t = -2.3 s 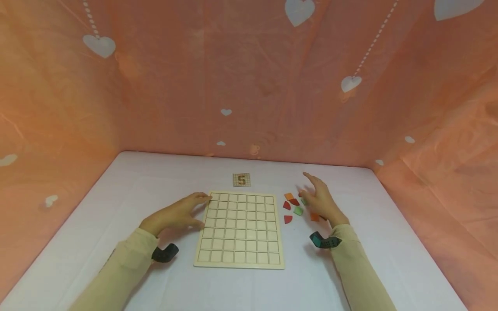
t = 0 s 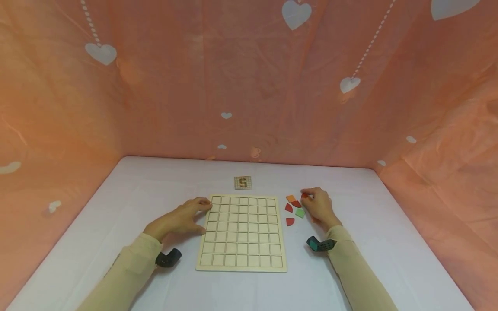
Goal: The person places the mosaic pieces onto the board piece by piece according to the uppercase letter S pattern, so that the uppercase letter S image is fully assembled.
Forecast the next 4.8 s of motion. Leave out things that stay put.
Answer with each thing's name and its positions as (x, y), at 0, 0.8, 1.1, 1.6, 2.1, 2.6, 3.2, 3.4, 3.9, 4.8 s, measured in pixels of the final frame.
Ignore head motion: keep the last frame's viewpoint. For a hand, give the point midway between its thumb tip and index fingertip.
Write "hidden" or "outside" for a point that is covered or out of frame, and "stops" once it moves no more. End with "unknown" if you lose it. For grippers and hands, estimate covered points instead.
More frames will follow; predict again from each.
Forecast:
red quarter-circle mosaic piece: (304, 196) (305, 197) (305, 196) (304, 194) (310, 186) (303, 183) (292, 188) (288, 189) (275, 195) (255, 206)
right hand: (300, 195) (299, 195) (300, 196) (300, 194) (309, 185) (302, 183) (289, 184) (285, 186) (272, 193) (252, 205)

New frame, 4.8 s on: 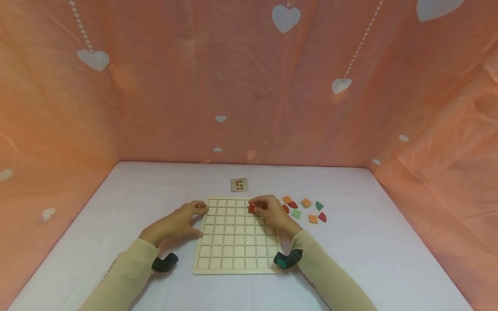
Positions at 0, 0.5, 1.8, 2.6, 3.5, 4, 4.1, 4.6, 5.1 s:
right hand: (248, 207) (246, 210) (243, 212) (250, 206) (284, 188) (296, 192) (297, 196) (302, 204) (302, 205)

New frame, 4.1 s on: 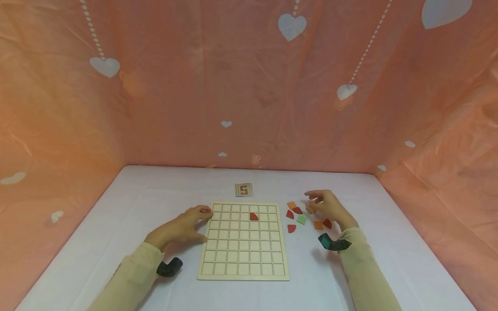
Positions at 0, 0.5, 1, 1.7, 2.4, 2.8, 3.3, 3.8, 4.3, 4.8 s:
orange square mosaic piece: (310, 208) (310, 208) (311, 208) (310, 202) (302, 196) (297, 194) (281, 201) (267, 207) (256, 211) (247, 215)
right hand: (302, 201) (307, 209) (307, 210) (304, 203) (299, 197) (294, 195) (279, 202) (264, 208) (253, 213) (244, 216)

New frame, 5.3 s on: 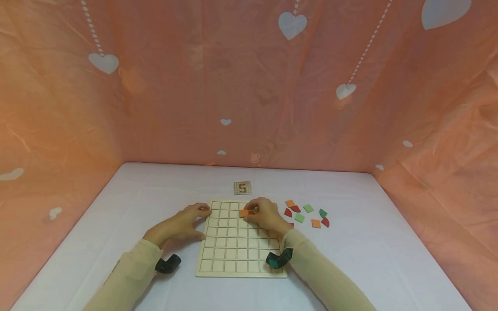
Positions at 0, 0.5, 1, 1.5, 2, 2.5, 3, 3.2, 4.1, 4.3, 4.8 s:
right hand: (240, 214) (240, 214) (243, 212) (249, 212) (254, 210) (266, 203) (279, 197) (282, 197) (292, 202) (292, 204) (293, 208)

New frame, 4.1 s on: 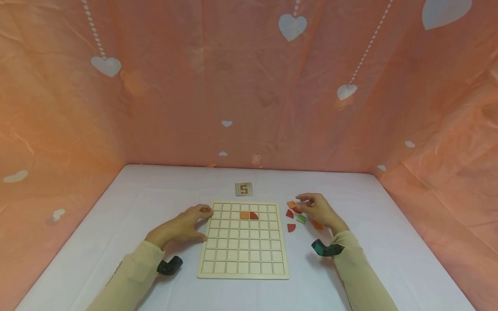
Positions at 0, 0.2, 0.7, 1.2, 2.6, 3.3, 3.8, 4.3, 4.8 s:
red quarter-circle mosaic piece: (297, 210) (297, 210) (297, 210) (296, 210) (297, 207) (291, 200) (287, 202) (281, 205) (274, 207)
right hand: (294, 203) (294, 205) (295, 209) (295, 211) (294, 206) (286, 200) (285, 203) (279, 205) (272, 207)

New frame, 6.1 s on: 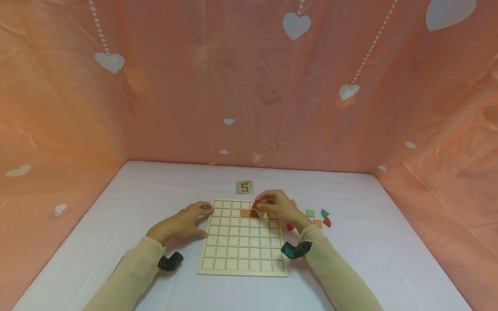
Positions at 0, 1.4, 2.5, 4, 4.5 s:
red quarter-circle mosaic piece: (255, 206) (236, 209) stops
right hand: (253, 204) (234, 207) (231, 211) (232, 212) (233, 208)

